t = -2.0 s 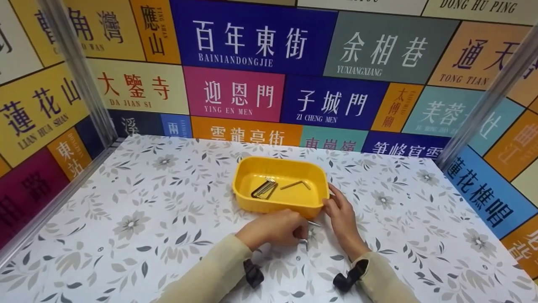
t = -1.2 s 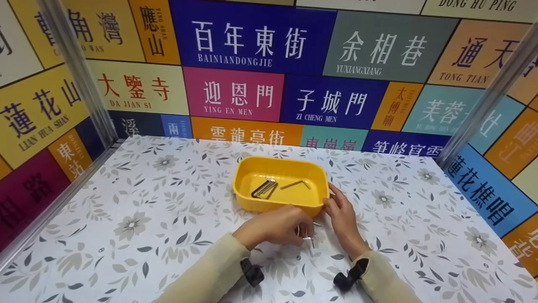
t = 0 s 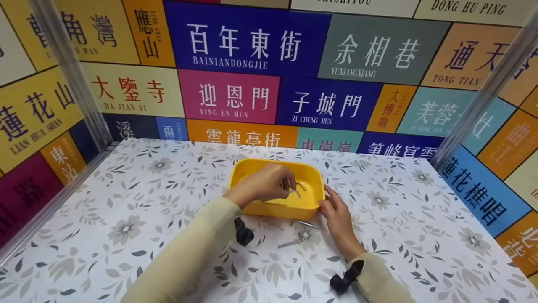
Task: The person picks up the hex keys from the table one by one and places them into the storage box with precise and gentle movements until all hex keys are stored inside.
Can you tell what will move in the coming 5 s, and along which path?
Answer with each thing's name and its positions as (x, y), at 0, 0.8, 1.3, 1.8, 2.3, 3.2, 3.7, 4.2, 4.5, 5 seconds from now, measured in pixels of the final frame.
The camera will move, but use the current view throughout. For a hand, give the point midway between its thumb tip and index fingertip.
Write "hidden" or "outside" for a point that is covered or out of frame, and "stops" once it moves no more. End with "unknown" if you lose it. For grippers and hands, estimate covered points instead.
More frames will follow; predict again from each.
left hand: (296, 189) (302, 184) (304, 186) (301, 182) (302, 178) (289, 177) (288, 209) (288, 236) (289, 240) (296, 240)

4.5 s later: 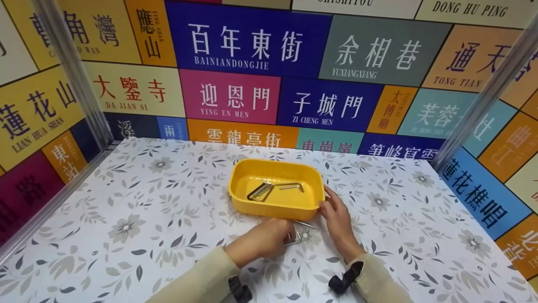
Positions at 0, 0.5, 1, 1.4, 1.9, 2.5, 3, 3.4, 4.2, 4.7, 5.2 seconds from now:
silver hex key: (293, 242) (296, 243) (297, 244) (298, 243) (297, 212) (294, 190) stops
left hand: (288, 241) (295, 241) (297, 240) (299, 241) (300, 211) (297, 189) (300, 189) stops

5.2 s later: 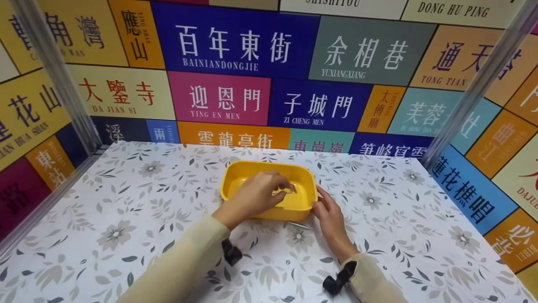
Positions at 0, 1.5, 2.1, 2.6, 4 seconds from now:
silver hex key: (296, 224) (299, 235) (289, 240) (285, 242) (281, 183)
left hand: (293, 187) (304, 232) (288, 237) (283, 238) (284, 180)

